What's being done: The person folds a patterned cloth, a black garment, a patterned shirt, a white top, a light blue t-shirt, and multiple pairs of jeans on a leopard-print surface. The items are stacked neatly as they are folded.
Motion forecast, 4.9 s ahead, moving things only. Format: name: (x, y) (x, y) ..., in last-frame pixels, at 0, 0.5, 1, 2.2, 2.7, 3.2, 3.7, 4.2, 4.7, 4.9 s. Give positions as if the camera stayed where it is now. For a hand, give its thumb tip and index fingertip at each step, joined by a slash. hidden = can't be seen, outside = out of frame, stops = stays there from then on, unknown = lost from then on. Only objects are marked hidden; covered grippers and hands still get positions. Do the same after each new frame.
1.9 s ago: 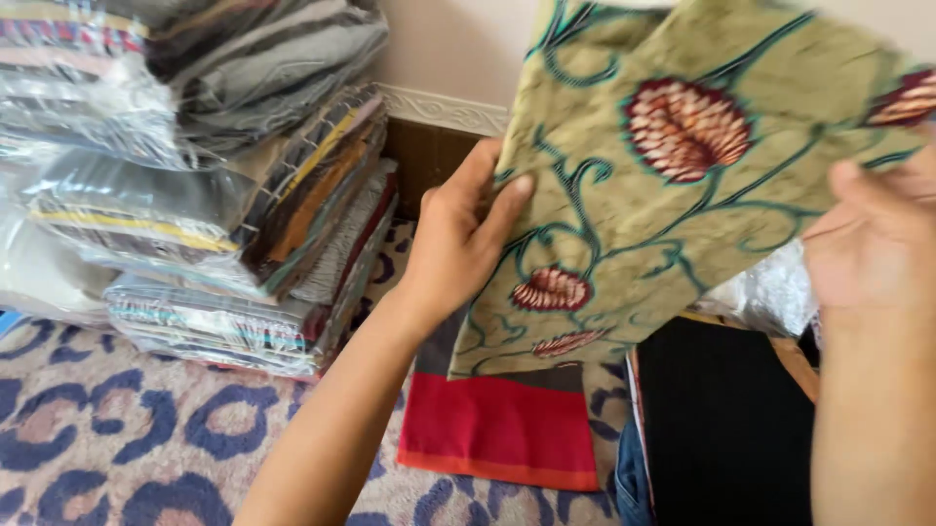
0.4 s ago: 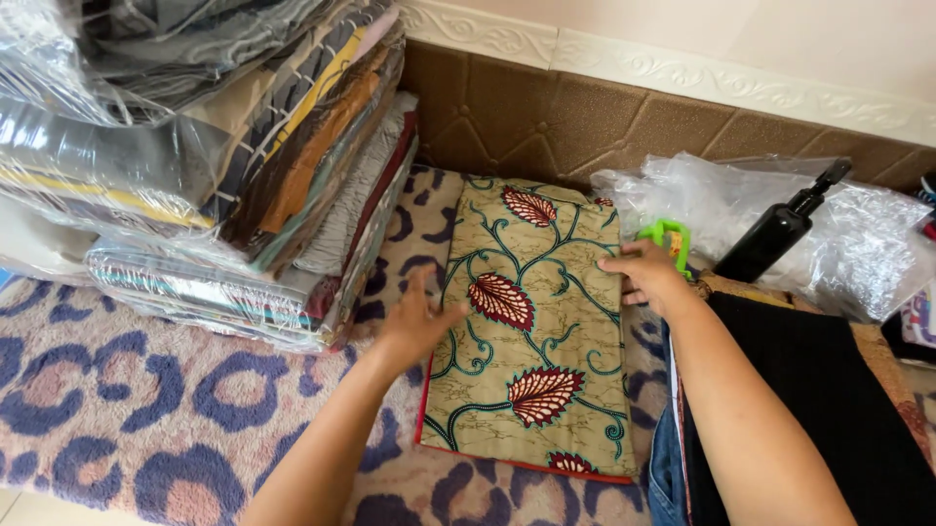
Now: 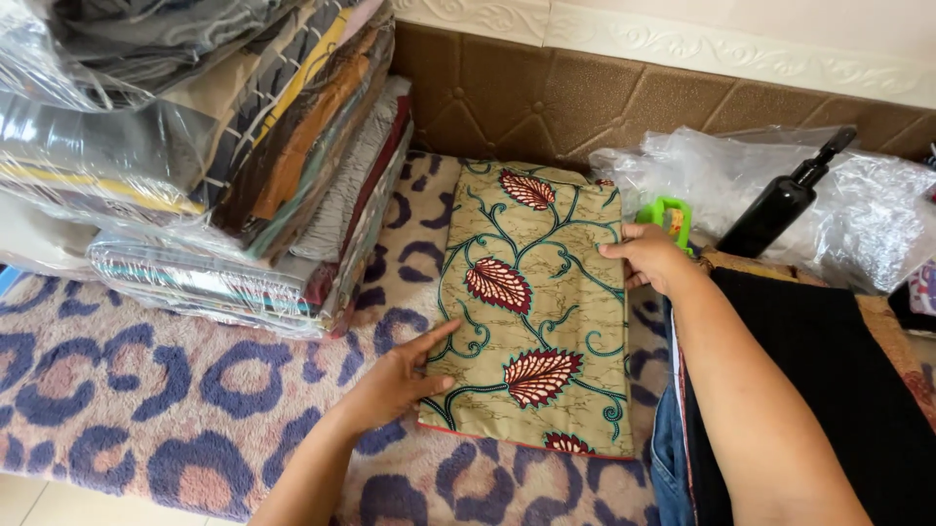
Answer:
black folded garment: (834, 387) (834, 387) (834, 387) (834, 387) (834, 387) (834, 387) (834, 431) (832, 434) (848, 440) (844, 453)
black spray bottle: (775, 212) (775, 212) (775, 212) (613, 415) (783, 197) (766, 215) stops
left hand: (451, 388)/(460, 320) (467, 284)/(424, 265) (458, 283)/(426, 251) (404, 267)/(425, 243) (405, 269)/(427, 245) (418, 271)/(423, 244) (707, 324)/(682, 304) (707, 333)/(699, 291) (762, 337)/(767, 274) (740, 330)/(743, 271)
right hand: (602, 253)/(606, 238) (589, 249)/(610, 244) (705, 176)/(767, 142) (582, 351)/(572, 352) (820, 151)/(878, 135) (777, 198)/(853, 173) (830, 328)/(837, 317) (844, 329)/(861, 311) (877, 338)/(850, 309) (876, 348)/(852, 310)

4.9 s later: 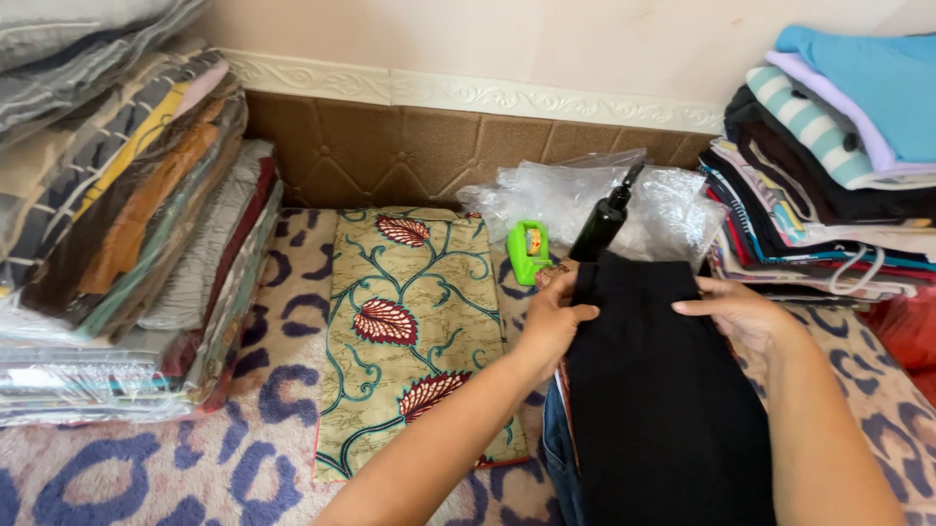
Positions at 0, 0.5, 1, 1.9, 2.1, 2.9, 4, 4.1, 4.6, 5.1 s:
black folded garment: (661, 394) (657, 405) (694, 386) (413, 359) (418, 342) (414, 348) (410, 356) stops
black spray bottle: (603, 224) (603, 224) (603, 224) (603, 224) (603, 224) (603, 224) (594, 231) (595, 232) (523, 347) (505, 419)
left hand: (590, 318)/(584, 270) (586, 349)/(560, 331) (625, 433)/(594, 330) (338, 370)/(316, 317) (340, 360)/(320, 307) (335, 363)/(312, 318) (340, 365)/(314, 311) (363, 372)/(322, 317) (298, 289)/(311, 278) (278, 296)/(309, 279)
right hand: (686, 313)/(669, 288) (676, 311)/(676, 276) (748, 301)/(723, 264) (458, 278)/(471, 255) (466, 261)/(468, 239) (460, 272)/(464, 256) (599, 214)/(641, 176) (605, 213)/(651, 176) (511, 274)/(504, 267) (472, 351)/(462, 345)

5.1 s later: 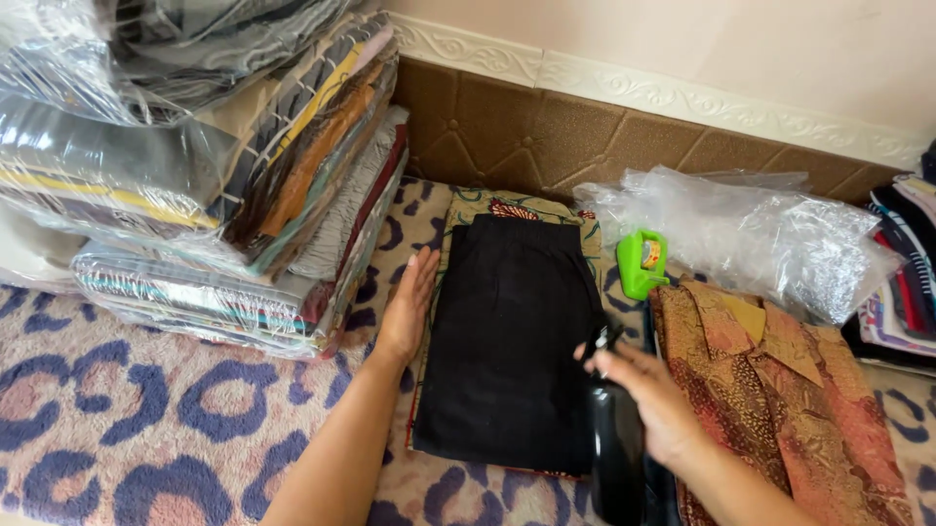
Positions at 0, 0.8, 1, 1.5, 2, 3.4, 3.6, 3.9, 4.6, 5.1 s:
black spray bottle: (616, 435) (746, 257) stops
red and gold patterned shirt: (775, 402) (775, 402) (775, 402) (817, 448) (846, 459) hidden outside (605, 321) (531, 330) (537, 327)
left hand: (409, 262)/(433, 249) (424, 266)/(433, 249) (505, 290)/(496, 258) (681, 317)/(655, 308) (777, 366)/(787, 364) (849, 141)/(900, 15) (686, 94)/(735, 28) (476, 161)/(488, 146) (461, 259)/(434, 232) (447, 358)/(436, 312)
right hand: (601, 360)/(585, 350) (762, 240)/(830, 215) (804, 300)/(841, 290) (818, 343)/(841, 326) (844, 342)/(849, 333) unknown

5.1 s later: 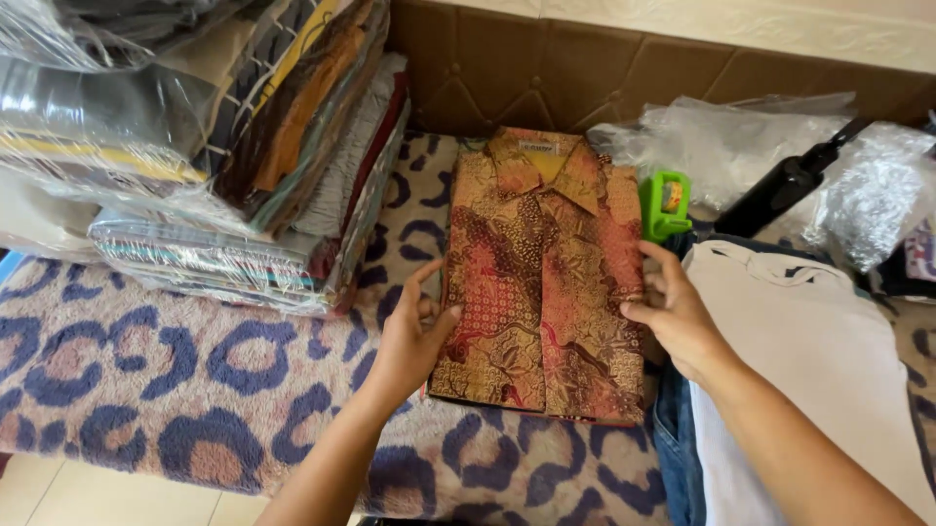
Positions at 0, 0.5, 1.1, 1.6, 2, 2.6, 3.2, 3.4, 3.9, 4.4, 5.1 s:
black spray bottle: (777, 191) (777, 191) (777, 191) (766, 193) (694, 308) (707, 293) (787, 198) stops
white ribbed tank top: (812, 373) (812, 373) (812, 373) (812, 373) (812, 373) (812, 373) (812, 373) (812, 373) (837, 396) (868, 400) (903, 418)
left hand: (453, 313)/(440, 268) (469, 306)/(428, 230) (535, 241)/(482, 200) (433, 218)/(440, 202) (423, 221)/(439, 201) (422, 221)/(440, 201) (486, 219)/(470, 182) (634, 262)/(611, 219) (696, 291)/(673, 254) (719, 293)/(710, 264) (799, 315)/(815, 322)
right hand: (621, 308)/(640, 243) (599, 290)/(622, 228) (542, 245)/(559, 200) (782, 167)/(861, 129) (698, 235)/(695, 226) (729, 222)/(730, 205) (810, 174)/(872, 154) (821, 244)/(855, 223) (841, 312)/(866, 295) (829, 320)/(855, 288) (868, 320)/(873, 285)

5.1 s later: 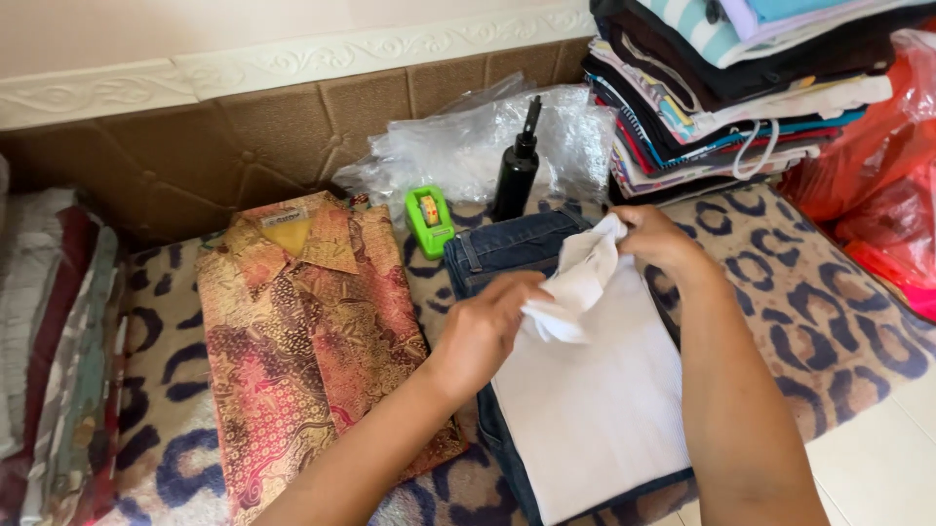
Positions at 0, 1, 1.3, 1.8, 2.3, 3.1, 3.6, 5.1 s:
black spray bottle: (516, 172) (516, 172) (516, 172) (516, 172) (516, 172) (516, 172) (516, 172) (517, 195)
white ribbed tank top: (592, 365) hidden (244, 426) (287, 368) (304, 366) (297, 370) (315, 375) (315, 375)
left hand: (523, 296)/(537, 296) (74, 329)/outside (108, 304)/(80, 255) (180, 323)/(142, 271) (204, 394)/(169, 357) (217, 524)/(225, 484) (263, 369)/(229, 326) (157, 329)/(171, 301)
right hand: (610, 256)/(603, 225) (591, 112)/(561, 70) (342, 224)/(326, 167) (357, 234)/(356, 189) (397, 314)/(406, 257) (438, 442)/(419, 438) (370, 345)/(342, 322) (525, 143)/(533, 108)

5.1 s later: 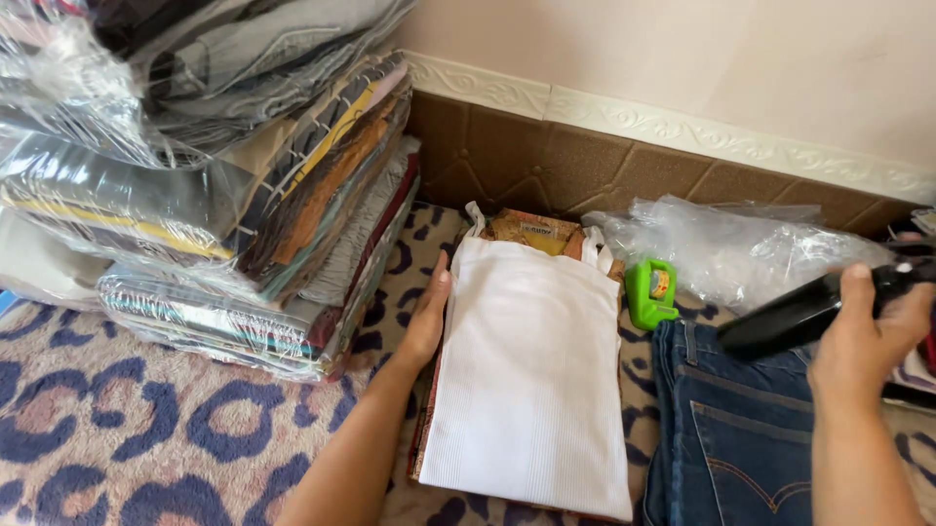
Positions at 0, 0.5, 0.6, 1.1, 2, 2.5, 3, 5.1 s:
black spray bottle: (804, 316) (627, 476) (642, 466) (802, 286) (786, 297) stops
blue jeans with orange stitching: (746, 438) (746, 438) (746, 438) (746, 438) (774, 495) (861, 483) (838, 497) hidden
left hand: (446, 274)/(444, 254) (435, 276)/(445, 260) (436, 278)/(447, 263) (444, 280)/(445, 253) (731, 396)/(684, 363) (870, 525)/(928, 490) (812, 452)/(815, 361) (787, 368)/(791, 357)
right hand: (858, 275)/(892, 249) (604, 424)/(591, 425) (622, 410)/(609, 403) (818, 252)/(891, 248) (815, 388)/(848, 389) (866, 407)/(869, 385) (907, 432)/(892, 399) unknown

